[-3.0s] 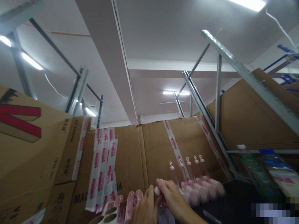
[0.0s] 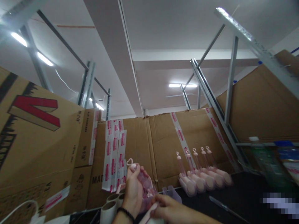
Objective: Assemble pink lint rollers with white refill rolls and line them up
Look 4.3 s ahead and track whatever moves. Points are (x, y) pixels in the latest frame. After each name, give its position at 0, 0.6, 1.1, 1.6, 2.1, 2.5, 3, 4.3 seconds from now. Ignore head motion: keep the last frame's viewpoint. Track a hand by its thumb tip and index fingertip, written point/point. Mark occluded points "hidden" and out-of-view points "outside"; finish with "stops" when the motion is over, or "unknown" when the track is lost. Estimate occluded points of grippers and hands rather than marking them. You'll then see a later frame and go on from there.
pink lint roller handle with heart loop: (141, 176) (136, 180) (138, 179) (139, 182) (142, 174) (149, 170) (156, 173) (156, 175)
pink roller head with white roll: (149, 216) (151, 210) (151, 206) (151, 209) (154, 201) (170, 183) (179, 178) (178, 180)
left hand: (142, 165)/(138, 167) (135, 161)/(136, 170) (138, 163)/(136, 171) (140, 157)/(140, 172) (141, 156)/(141, 166) (148, 159)/(146, 166) (157, 166)/(158, 170) (157, 169)/(161, 172)
right hand: (154, 218)/(150, 210) (156, 195)/(156, 190) (158, 192)/(158, 186) (158, 195)/(156, 188) (161, 184)/(158, 178) (169, 166)/(169, 163) (175, 160)/(174, 161) (175, 162)/(175, 162)

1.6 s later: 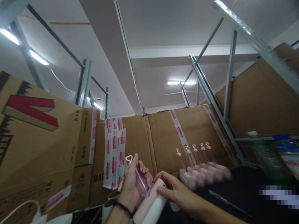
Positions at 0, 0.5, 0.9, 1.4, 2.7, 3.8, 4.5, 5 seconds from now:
pink lint roller handle with heart loop: (139, 179) (142, 171) (149, 167) (156, 169) (156, 171) (149, 166) (144, 163) (150, 164)
pink roller head with white roll: (152, 204) (154, 197) (170, 179) (179, 174) (177, 176) (170, 173) (157, 181) (161, 186)
translucent roller cover: (175, 206) (175, 206) (175, 206) (175, 206) (175, 206) (175, 206) (173, 194) (174, 212)
left hand: (139, 154)/(140, 169) (141, 153)/(141, 163) (148, 156)/(146, 163) (157, 163)/(158, 167) (157, 166)/(161, 169) (155, 162)/(152, 166) (149, 159)/(147, 161) (155, 161)/(152, 162)
right hand: (158, 190)/(156, 184) (161, 180)/(158, 175) (169, 162)/(169, 159) (175, 156)/(174, 157) (174, 158)/(175, 159) (174, 157)/(172, 156) (181, 200)/(179, 186) (190, 214)/(176, 194)

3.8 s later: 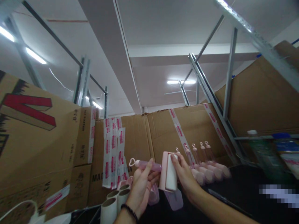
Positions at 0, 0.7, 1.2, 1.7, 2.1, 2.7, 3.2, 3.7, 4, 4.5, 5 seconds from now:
pink lint roller handle with heart loop: (148, 166) (143, 162) (149, 164) (157, 169) (158, 169) (159, 171) (162, 178) (162, 178) (165, 176) (175, 167) (174, 163)
pink roller head with white roll: (169, 172) (158, 180) (161, 186) (166, 197) (166, 198) (166, 203) (168, 209) (168, 211) (170, 207) (181, 191) (178, 180)
translucent roller cover: (174, 198) (173, 193) (173, 212) (170, 216) (169, 216) (169, 215) (169, 216) (169, 218) (172, 214) (182, 195) (176, 185)
left hand: (154, 161)/(151, 165) (148, 159)/(146, 160) (154, 160)/(151, 161) (164, 167)/(159, 164) (166, 168)/(160, 165) (166, 171)/(161, 167) (170, 182)/(163, 175) (169, 186)/(163, 179) (166, 178)/(160, 178) (162, 170)/(158, 174) (160, 169)/(159, 175)
right hand: (173, 156)/(171, 155) (180, 199)/(178, 185) (189, 213)/(175, 193) (186, 216)/(170, 191) (185, 215)/(174, 198) (184, 215)/(172, 194) (186, 221)/(170, 193) (181, 220)/(169, 195) (183, 214)/(177, 195) (177, 180)/(184, 179) (173, 199)/(178, 205)

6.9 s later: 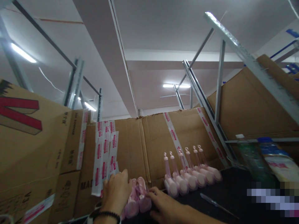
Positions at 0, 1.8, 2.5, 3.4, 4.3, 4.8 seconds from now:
translucent roller cover: (144, 201) (161, 211) (160, 212) (160, 211) (162, 199) (169, 196)
translucent pink handle tube: hidden hidden (157, 176) (166, 189) (165, 181) (167, 183)
pink roller frame: (142, 189) (157, 204) hidden (145, 182) (155, 191) (159, 194)
right hand: (155, 217)/(144, 199) (161, 209)/(158, 201) (160, 182)/(160, 179) (170, 213)/(169, 198) (174, 209)/(169, 184) (167, 200)/(168, 186)

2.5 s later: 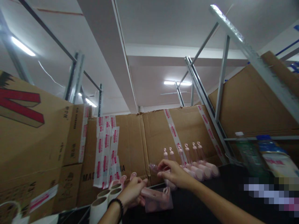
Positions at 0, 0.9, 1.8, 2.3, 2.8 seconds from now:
translucent roller cover: (158, 202) (159, 201) (161, 191) (167, 188) (166, 187)
translucent pink handle tube: (156, 169) (165, 181) (164, 174) (166, 177) (167, 172)
pink roller frame: hidden (145, 175) (154, 183) (158, 186) (165, 202)
right hand: (159, 175)/(159, 172) (168, 203)/(168, 189) (172, 200)/(168, 178) (165, 191)/(167, 179) (171, 178)/(173, 181)

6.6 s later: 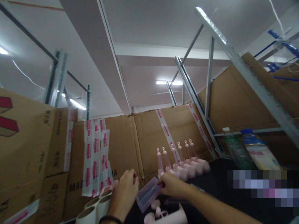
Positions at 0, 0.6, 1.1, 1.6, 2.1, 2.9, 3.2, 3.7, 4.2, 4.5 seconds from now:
round pink end cap: (156, 204) (156, 204) (157, 206) (157, 198) (146, 181) (136, 182) (135, 188) (136, 188) (135, 194) (135, 194)
white refill roll: (107, 211) (111, 212) (111, 211) (132, 206) (140, 206) (139, 209) (137, 211) stops
left hand: (135, 178)/(136, 180) (119, 183)/(114, 187) (115, 183)/(114, 188) (130, 188)/(131, 188) (142, 189)/(141, 192) (140, 170)/(136, 187) (140, 171)/(135, 191) (140, 174)/(135, 193) (138, 186)/(135, 196) (140, 189)/(136, 199)

